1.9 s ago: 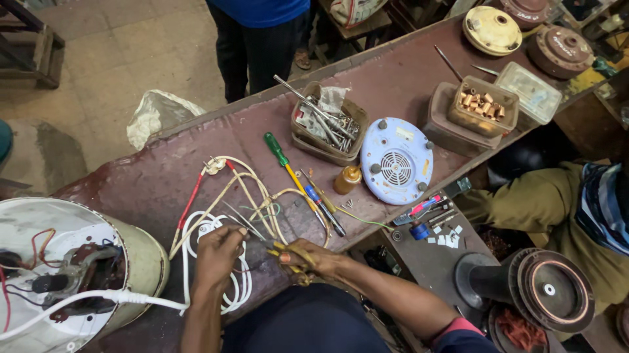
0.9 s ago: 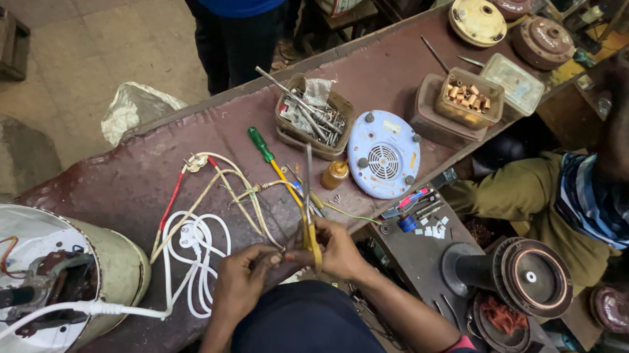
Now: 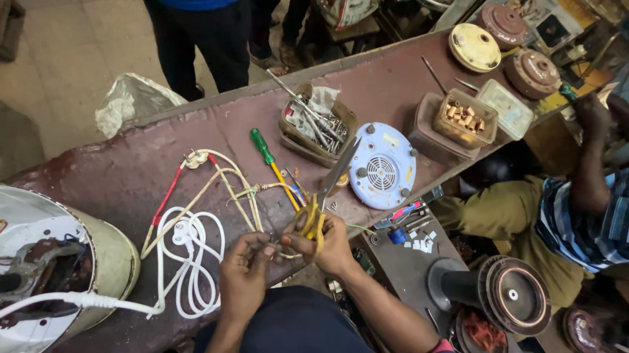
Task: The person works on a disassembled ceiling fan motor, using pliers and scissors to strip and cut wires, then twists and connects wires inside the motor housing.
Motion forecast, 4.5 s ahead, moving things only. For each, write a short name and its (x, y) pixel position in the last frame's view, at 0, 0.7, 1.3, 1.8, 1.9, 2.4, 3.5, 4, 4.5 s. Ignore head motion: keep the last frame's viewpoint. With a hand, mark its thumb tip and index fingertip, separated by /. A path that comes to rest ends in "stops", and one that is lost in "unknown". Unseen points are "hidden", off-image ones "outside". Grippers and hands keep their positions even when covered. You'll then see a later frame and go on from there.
yellow-handled scissors: (319, 204) (335, 225) (314, 242) (312, 241) (311, 237) (310, 231) (312, 216) (332, 207) (303, 239)
short red and black wire piece: (276, 245) (276, 223) (260, 240) (263, 239) (258, 241) (278, 251) (274, 239) (271, 256) (263, 266)
left hand: (272, 246)/(272, 237) (272, 233)/(269, 224) (281, 234)/(263, 214) (282, 235)/(253, 213) (281, 235)/(249, 215) (276, 232)/(243, 225) (275, 238)/(247, 233) (265, 247)/(241, 246) (276, 258)/(248, 250)
right hand: (286, 240)/(296, 231) (321, 270)/(329, 236) (314, 280)/(329, 251) (315, 272)/(323, 247) (314, 265)/(323, 244) (315, 250)/(324, 237) (309, 213)/(312, 200) (292, 239)/(300, 222) (284, 251)/(292, 232)

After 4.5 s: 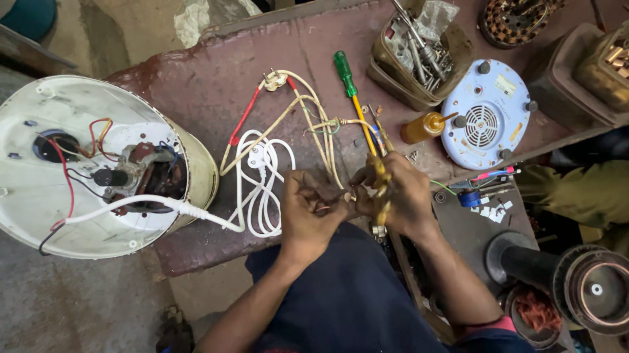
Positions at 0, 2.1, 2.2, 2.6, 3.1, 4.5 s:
yellow-handled scissors: (379, 184) (400, 177) (385, 169) (391, 173) (380, 201) (369, 224)
short red and black wire piece: (332, 204) (314, 223) (324, 224) (344, 180) hidden hidden
left hand: (346, 199)/(319, 185) (317, 201)/(316, 213) (323, 196)/(327, 200) (333, 179)/(340, 176) (346, 200)/(350, 187) (349, 223)/(349, 208)
right hand: (356, 193)/(369, 175) (412, 172)/(408, 164) (370, 166)/(385, 158) (374, 212)/(383, 192) (369, 235)/(393, 214) (358, 246)/(377, 222)

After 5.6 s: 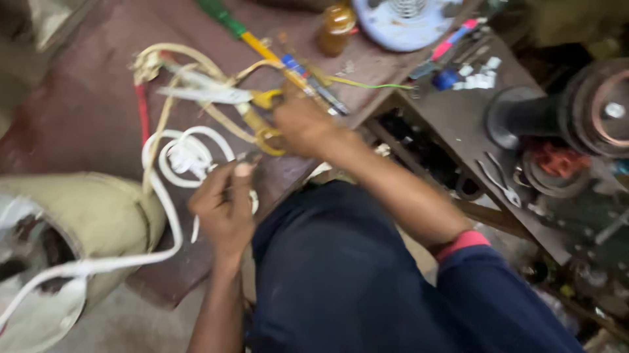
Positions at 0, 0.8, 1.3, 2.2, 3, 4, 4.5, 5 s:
yellow-handled scissors: (246, 102) (229, 85) stops
short red and black wire piece: hidden hidden (324, 171) (343, 185) (346, 183) (316, 189) (321, 190) (316, 194)
left hand: (245, 165)/(247, 161) (311, 242)/(310, 237) (321, 183)/(320, 170) (328, 187)/(323, 169) (339, 188)/(333, 175) (303, 174)/(312, 174) (330, 195)/(326, 183) (328, 191)/(326, 184)
right hand: (271, 136)/(277, 100) (378, 162)/(392, 151) (403, 119)/(401, 101) (360, 181)/(349, 180) (353, 177)/(355, 160) (344, 175)/(351, 141) (346, 187)/(350, 174) (345, 174)/(349, 167)

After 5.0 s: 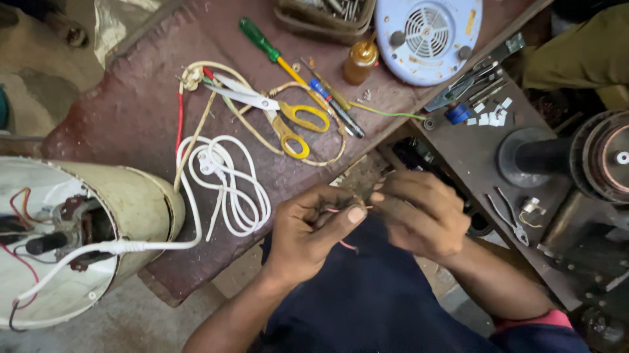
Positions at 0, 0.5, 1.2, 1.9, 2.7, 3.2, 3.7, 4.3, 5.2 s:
short red and black wire piece: (344, 214) (342, 216) (364, 205) (354, 220) (353, 238) (338, 243) (330, 239) (323, 219) (324, 221)
left hand: (355, 213)/(354, 205) (356, 209)/(355, 205) (351, 220)/(349, 206) (354, 230)/(348, 222) (355, 242)/(351, 240) (341, 232)/(344, 241) (329, 226)/(334, 234) (324, 224)/(331, 226) (318, 233)/(309, 228)
right hand: (374, 199)/(380, 191) (376, 206)/(391, 188) (376, 195)/(371, 197) (385, 205)/(393, 200) (371, 233)/(368, 225) (370, 215)/(366, 202) (353, 225)/(351, 218) (350, 218)/(338, 206) (330, 209)/(329, 206)

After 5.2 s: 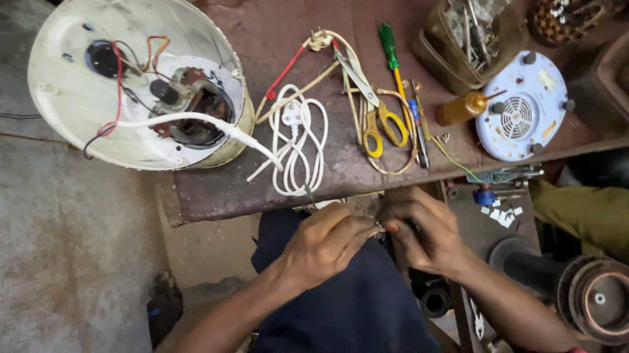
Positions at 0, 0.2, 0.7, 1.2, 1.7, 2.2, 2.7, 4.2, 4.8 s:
short red and black wire piece: (380, 227) (382, 221) (357, 234) (364, 235) (343, 232) hidden hidden (312, 121) (312, 121)
left hand: (371, 234)/(367, 225) (374, 231)/(369, 225) (362, 223)/(364, 229) (360, 237)/(356, 233) (334, 244)/(345, 228) (342, 208)/(345, 201) (355, 180)/(368, 169) (346, 164)/(360, 144) (371, 239)/(380, 230)
right hand: (388, 219)/(389, 216) (402, 199)/(399, 212) (385, 225)/(392, 213) (380, 231)/(378, 218) (354, 233)/(356, 232) (456, 167)/(463, 164) (467, 158)/(480, 151) (410, 174)/(411, 174) (380, 243)/(382, 239)

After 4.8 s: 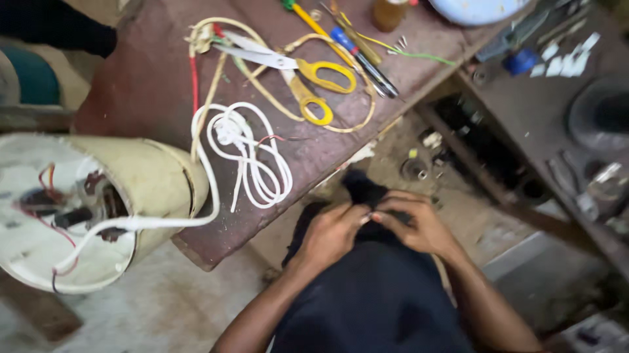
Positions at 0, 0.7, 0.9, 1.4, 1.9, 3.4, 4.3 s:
yellow-handled scissors: (291, 67) (273, 110) (316, 157) (271, 286) (268, 300) (245, 290) (279, 221)
thin white insulating sleeve: (366, 218) (237, 284) (222, 290) (226, 295) (215, 314) hidden (227, 209)
left hand: (364, 217)/(367, 205) (238, 296)/(242, 285) (225, 304)/(231, 298) (225, 308)/(229, 302) (215, 317)/(215, 307) (232, 283)/(248, 272) (230, 213)/(233, 201)
right hand: (373, 216)/(373, 211) (285, 128)/(295, 114) (322, 198)/(325, 180) (295, 330)/(296, 296) (289, 343)/(296, 311) (251, 322)/(264, 308) (276, 251)/(285, 229)

